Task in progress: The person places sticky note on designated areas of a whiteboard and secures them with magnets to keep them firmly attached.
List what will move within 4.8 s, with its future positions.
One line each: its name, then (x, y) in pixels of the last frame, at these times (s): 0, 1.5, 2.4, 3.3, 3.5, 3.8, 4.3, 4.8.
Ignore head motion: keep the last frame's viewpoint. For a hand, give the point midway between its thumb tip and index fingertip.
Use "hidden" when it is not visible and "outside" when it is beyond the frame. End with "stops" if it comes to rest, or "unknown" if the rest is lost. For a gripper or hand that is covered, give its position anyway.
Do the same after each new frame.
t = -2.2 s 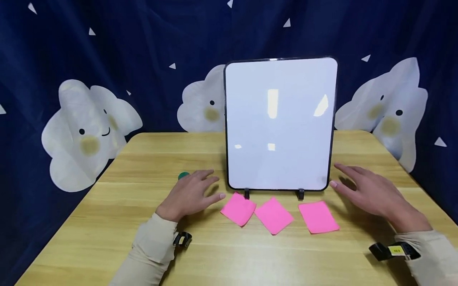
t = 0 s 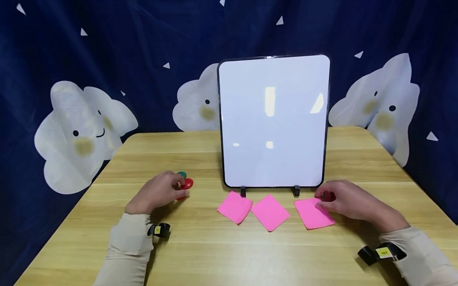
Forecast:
pink sticky note: (314, 213) (311, 208) (316, 208) (313, 197) (313, 194) (314, 186) (311, 172) (311, 158)
red round magnet: (180, 195) (181, 194) (178, 185) (186, 180) (188, 179) (190, 177) (191, 176) (198, 173)
left hand: (183, 192) (180, 197) (180, 191) (188, 183) (189, 182) (191, 181) (192, 179) (199, 174)
right hand: (315, 204) (317, 198) (321, 195) (319, 185) (320, 182) (321, 174) (321, 161) (323, 149)

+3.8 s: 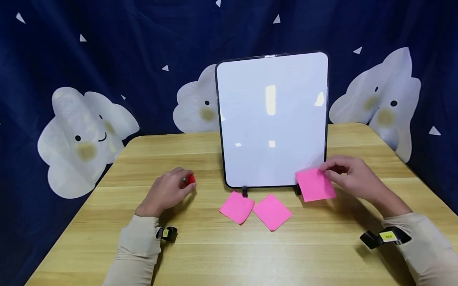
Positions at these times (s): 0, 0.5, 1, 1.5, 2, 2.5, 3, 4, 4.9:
pink sticky note: (316, 184) (312, 170) (312, 156) (308, 142) (307, 124) (312, 116) (313, 110) (313, 105) (314, 104)
red round magnet: (191, 179) (193, 177) (199, 174) (205, 169) (210, 165) (216, 159) (230, 141) (270, 107) (305, 90)
left hand: (192, 182) (193, 180) (200, 175) (206, 170) (211, 166) (216, 160) (232, 142) (272, 108) (306, 93)
right hand: (322, 172) (322, 159) (323, 147) (320, 131) (320, 114) (325, 107) (323, 103) stops

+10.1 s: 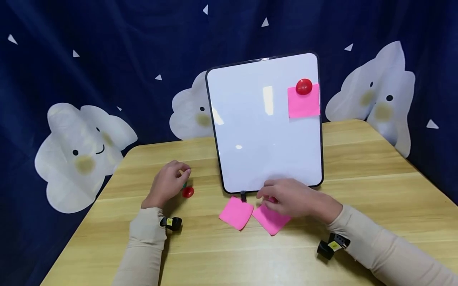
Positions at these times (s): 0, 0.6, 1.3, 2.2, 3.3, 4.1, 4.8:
pink sticky note: (272, 218) (271, 218) (271, 217) (272, 217) (273, 217) (267, 199) (266, 188)
green round magnet: (184, 185) (184, 185) (182, 185) (186, 185) (192, 185) (197, 184) (198, 179)
left hand: (189, 172) (179, 176) (178, 183) (186, 188) (192, 187) (197, 186) (198, 181)
right hand: (261, 204) (264, 210) (267, 212) (275, 213) (275, 208) (271, 195) (269, 188)

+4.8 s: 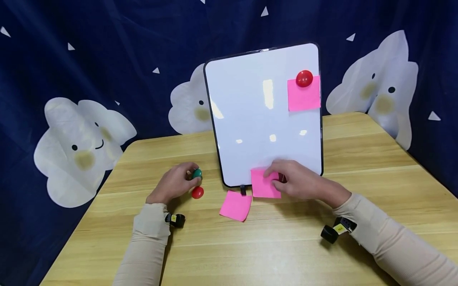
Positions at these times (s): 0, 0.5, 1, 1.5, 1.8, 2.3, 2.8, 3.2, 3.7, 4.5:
pink sticky note: (266, 183) (265, 180) (267, 177) (269, 173) (272, 167) (278, 158) (285, 151) (290, 147) (294, 143) (302, 137)
green round magnet: (197, 174) (196, 170) (198, 168) (199, 164) (202, 163) (205, 159) (206, 152) (211, 147) (224, 140) (254, 130)
left hand: (198, 176) (198, 171) (199, 170) (200, 166) (204, 164) (206, 158) (208, 151) (213, 146) (225, 139) (257, 130)
right hand: (268, 182) (268, 177) (269, 172) (272, 168) (276, 163) (282, 155) (290, 149) (296, 144) (301, 140) (309, 134)

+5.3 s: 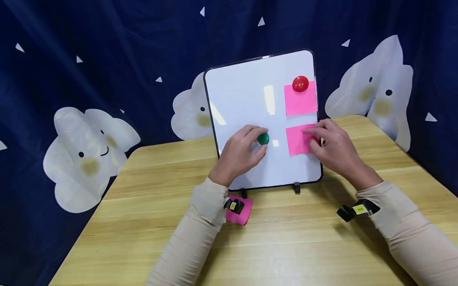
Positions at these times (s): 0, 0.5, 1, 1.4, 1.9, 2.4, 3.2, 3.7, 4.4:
green round magnet: (263, 138) (275, 137) (286, 134) (292, 132) (299, 127) (305, 126) stops
left hand: (266, 139) (278, 136) (288, 134) (294, 131) (300, 129) (305, 126) (306, 125) (308, 125) (299, 129)

